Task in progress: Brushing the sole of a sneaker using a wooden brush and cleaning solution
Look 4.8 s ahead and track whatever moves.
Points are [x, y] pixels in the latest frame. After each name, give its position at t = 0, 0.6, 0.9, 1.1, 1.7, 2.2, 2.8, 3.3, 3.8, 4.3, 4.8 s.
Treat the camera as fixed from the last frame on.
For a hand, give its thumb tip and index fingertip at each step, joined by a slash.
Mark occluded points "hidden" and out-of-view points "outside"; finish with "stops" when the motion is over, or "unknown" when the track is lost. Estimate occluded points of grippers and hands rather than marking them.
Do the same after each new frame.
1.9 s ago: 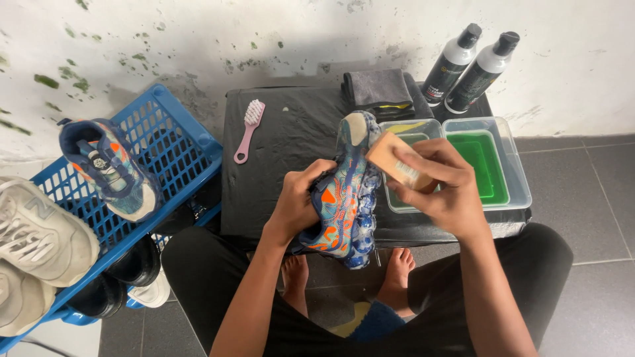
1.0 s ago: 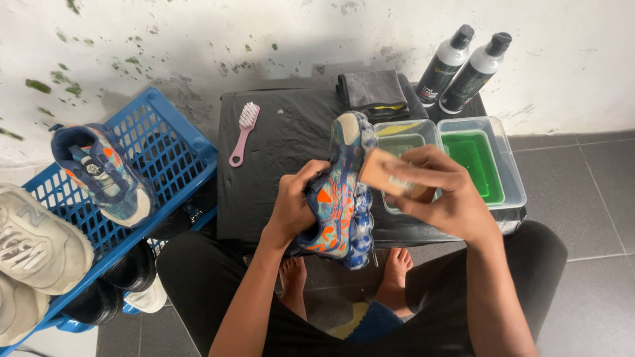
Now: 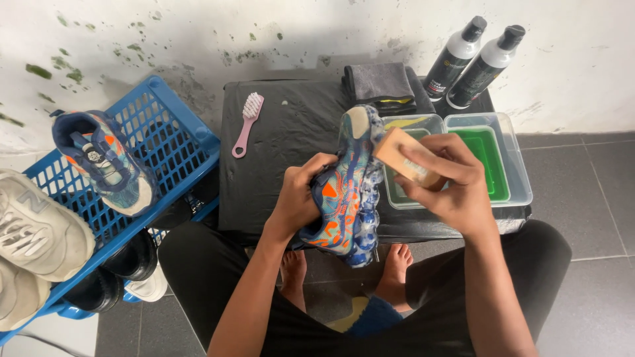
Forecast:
blue and orange patterned sneaker: [349, 188] [347, 182] [347, 179] [345, 176] [336, 164] [308, 145] [300, 145] [302, 148] stops
wooden shoe brush: [410, 160] [394, 182] [395, 182] [394, 175] [387, 199] [397, 167] [407, 164] [417, 161] [403, 166] [387, 172] [410, 156]
left hand: [345, 178]/[342, 165] [340, 172]/[338, 161] [340, 170]/[338, 159] [336, 168]/[335, 159] [328, 162]/[324, 149] [307, 156]/[288, 140] [316, 161]/[292, 152] [317, 161]/[296, 158] [330, 166]/[306, 165] [335, 169]/[309, 169] [320, 166]/[299, 165]
right hand: [399, 186]/[401, 156] [389, 195]/[383, 175] [388, 201]/[380, 181] [386, 196]/[381, 175] [384, 219]/[376, 198] [380, 183]/[387, 152] [392, 175]/[399, 148] [398, 172]/[411, 147] [385, 176]/[397, 148] [376, 181]/[387, 153] [392, 168]/[407, 142]

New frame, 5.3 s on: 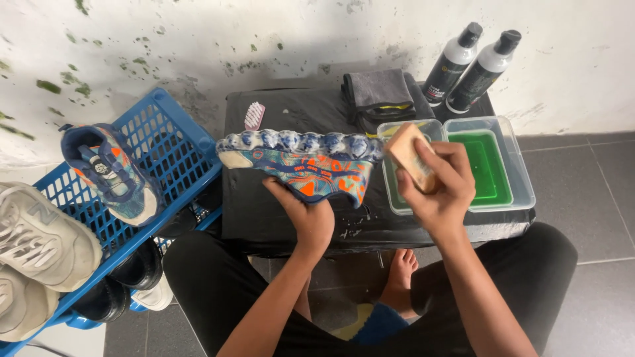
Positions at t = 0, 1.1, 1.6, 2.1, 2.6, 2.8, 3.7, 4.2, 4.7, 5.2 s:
blue and orange patterned sneaker: [302, 162] [308, 165] [315, 163] [307, 165] [311, 160] [309, 165] [301, 164] [310, 165] [317, 158] [329, 165]
wooden shoe brush: [414, 158] [399, 170] [391, 174] [398, 167] [390, 173] [394, 171] [407, 157] [399, 171] [381, 179] [396, 168]
left hand: [314, 171]/[294, 167] [330, 191]/[274, 180] [330, 192]/[278, 180] [322, 192]/[267, 183] [325, 190]/[273, 179] [329, 191]/[274, 179] [322, 180]/[279, 162] [334, 181]/[310, 176] [343, 181]/[318, 173] [335, 181]/[316, 169]
right hand: [395, 171]/[412, 144] [385, 184]/[406, 152] [379, 188]/[402, 156] [382, 182]/[403, 154] [377, 186]/[400, 153] [378, 186]/[401, 151] [388, 175]/[411, 143] [382, 183]/[399, 149] [369, 189]/[381, 157] [379, 179]/[391, 148]

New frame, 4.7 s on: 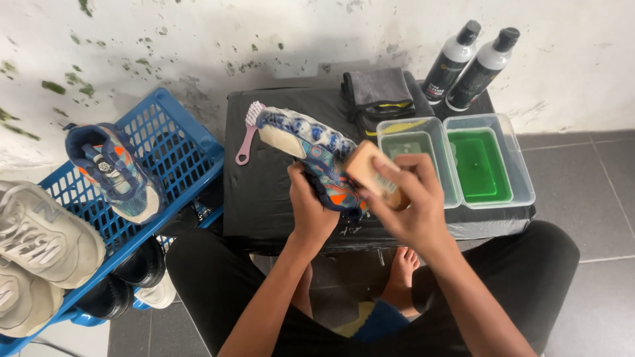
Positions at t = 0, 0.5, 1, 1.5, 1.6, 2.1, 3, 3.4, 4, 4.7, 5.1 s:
blue and orange patterned sneaker: [316, 156] [327, 162] [339, 162] [359, 197] [351, 211] [357, 211] [359, 220] [361, 223] [359, 214] [355, 207] [351, 201]
wooden shoe brush: [378, 176] [393, 164] [383, 167] [401, 158] [398, 177] [402, 155] [416, 148] [419, 146] [414, 181] [403, 180] [398, 186]
left hand: [341, 178]/[316, 170] [334, 178]/[315, 166] [345, 182]/[328, 163] [346, 201]/[347, 182] [342, 204]/[344, 192] [346, 204]/[342, 199] [348, 208]/[350, 205] [350, 211]/[357, 203] [347, 204]/[350, 199] [344, 200]/[350, 188] [335, 192]/[344, 179]
right hand: [366, 185]/[378, 154] [376, 176]/[388, 145] [370, 179]/[384, 145] [385, 176]/[396, 141] [385, 191]/[389, 157] [387, 170]/[397, 139] [402, 165]/[411, 136] [403, 162]/[412, 134] [400, 198]/[406, 163] [392, 198]/[394, 169] [387, 203]/[388, 175]

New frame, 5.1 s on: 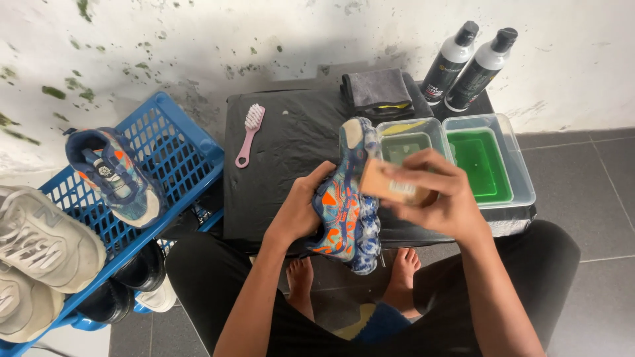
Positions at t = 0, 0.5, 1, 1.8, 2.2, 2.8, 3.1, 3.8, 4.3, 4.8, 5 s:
blue and orange patterned sneaker: [349, 200] [342, 185] [334, 176] [331, 160] [329, 158] [337, 167] [339, 171] [334, 183] [336, 193] [325, 208] [327, 210]
wooden shoe brush: [397, 184] [386, 197] [381, 183] [391, 145] [410, 141] [415, 143] [425, 150] [421, 171] [408, 131] [380, 156] [385, 153]
left hand: [334, 192]/[343, 178] [330, 184]/[336, 171] [321, 177]/[323, 165] [322, 173]/[318, 157] [327, 180]/[320, 157] [292, 180]/[314, 155] [321, 179]/[316, 183] [298, 183]/[350, 163] [308, 176]/[366, 184] [297, 178]/[363, 174] [305, 184]/[364, 179]
right hand: [386, 202]/[386, 174] [377, 213]/[376, 185] [370, 200]/[369, 167] [379, 157]/[389, 129] [405, 149]/[416, 120] [422, 128]/[413, 105] [424, 142]/[418, 114] [423, 170]/[417, 134] [406, 150]/[414, 108] [363, 175]/[372, 130] [369, 171]/[375, 127]

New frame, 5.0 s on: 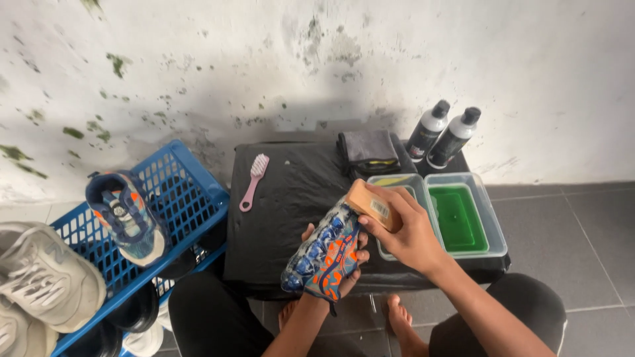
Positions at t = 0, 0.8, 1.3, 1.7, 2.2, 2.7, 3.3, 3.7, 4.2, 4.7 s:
blue and orange patterned sneaker: [326, 250] [327, 244] [329, 246] [328, 245] [327, 235] [327, 222] [326, 228] [327, 224] stops
wooden shoe brush: [374, 206] [384, 200] [381, 207] [383, 200] [371, 196] [371, 187] [353, 210] [351, 210] [349, 219] [366, 200]
left hand: [308, 226]/[358, 224] [308, 225]/[359, 223] [308, 223]/[361, 226] [304, 223]/[354, 225] [307, 213]/[349, 217] [307, 201]/[350, 206] [310, 203]/[354, 210] [310, 200]/[351, 205] [308, 200]/[349, 206] [306, 205]/[345, 209]
right hand: [361, 221]/[367, 186] [376, 210]/[385, 184] [372, 218]/[381, 187] [373, 208]/[384, 180] [361, 207]/[372, 175] [362, 200]/[371, 169] [348, 221]/[351, 189] [347, 225]/[348, 196] [346, 227]/[343, 201] [359, 210]/[364, 181]

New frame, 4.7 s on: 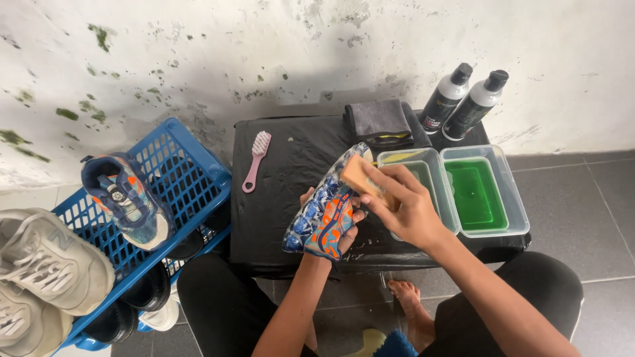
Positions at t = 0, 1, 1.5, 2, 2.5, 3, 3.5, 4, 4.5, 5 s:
wooden shoe brush: [370, 183] [393, 158] [380, 171] [364, 198] [350, 220] [350, 230] [353, 224] [362, 205] [365, 202] [380, 180]
left hand: [305, 190]/[347, 193] [307, 195]/[347, 195] [311, 189]/[357, 190] [315, 186]/[363, 186] [319, 184]/[364, 184] [321, 187]/[364, 185] [323, 187]/[364, 184] [323, 190]/[361, 187] stops
right hand: [362, 194]/[367, 163] [387, 163]/[392, 143] [369, 189]/[373, 160] [357, 217]/[355, 191] [348, 240]/[342, 211] [347, 242]/[339, 214] [348, 239]/[342, 214] [358, 222]/[354, 197] [358, 221]/[358, 195] [369, 199]/[374, 171]

